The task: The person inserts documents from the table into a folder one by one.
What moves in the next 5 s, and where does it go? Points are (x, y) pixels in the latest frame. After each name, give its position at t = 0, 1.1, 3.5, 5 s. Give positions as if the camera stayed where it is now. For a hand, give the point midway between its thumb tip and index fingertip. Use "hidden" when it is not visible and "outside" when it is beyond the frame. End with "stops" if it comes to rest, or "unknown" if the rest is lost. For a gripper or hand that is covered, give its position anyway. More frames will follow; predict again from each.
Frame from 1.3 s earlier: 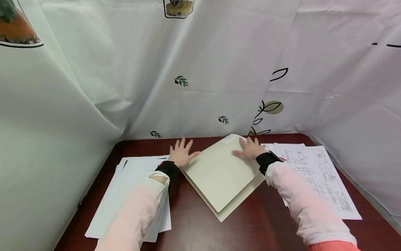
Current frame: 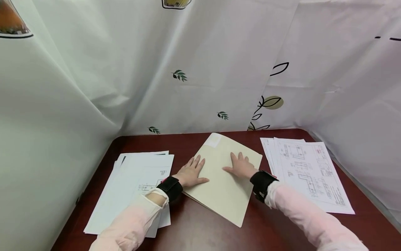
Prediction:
cream folder with metal clip: (224, 177) (230, 170) (232, 166) (210, 168)
left hand: (207, 171) (217, 175) (225, 184) (146, 173)
right hand: (229, 162) (239, 164) unknown

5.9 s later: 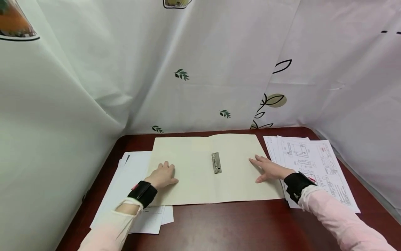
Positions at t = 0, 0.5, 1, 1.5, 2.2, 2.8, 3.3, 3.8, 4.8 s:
left hand: (175, 177) (200, 165) (209, 167) stops
right hand: (254, 173) (255, 174) (251, 171) (226, 165) (220, 166) (219, 165) (218, 162) (220, 164) (225, 171)

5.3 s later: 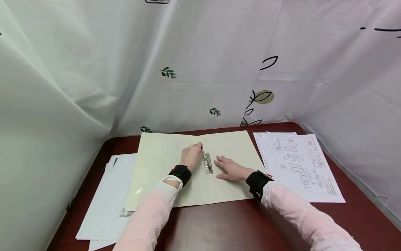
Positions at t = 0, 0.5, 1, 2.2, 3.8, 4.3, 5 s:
left hand: (203, 152) (202, 153) (203, 154) (201, 168) unknown

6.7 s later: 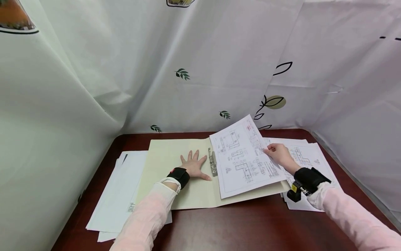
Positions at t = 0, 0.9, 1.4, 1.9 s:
technical drawing sheet with red stamp: (245, 158) (243, 165) stops
right hand: (269, 152) (266, 159) stops

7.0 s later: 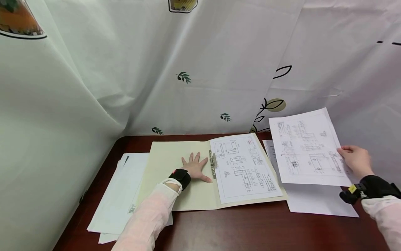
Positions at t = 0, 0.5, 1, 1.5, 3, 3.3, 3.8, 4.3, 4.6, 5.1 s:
black-and-white technical drawing sheet: (299, 156) (284, 148) (265, 157) (249, 162) (244, 167) stops

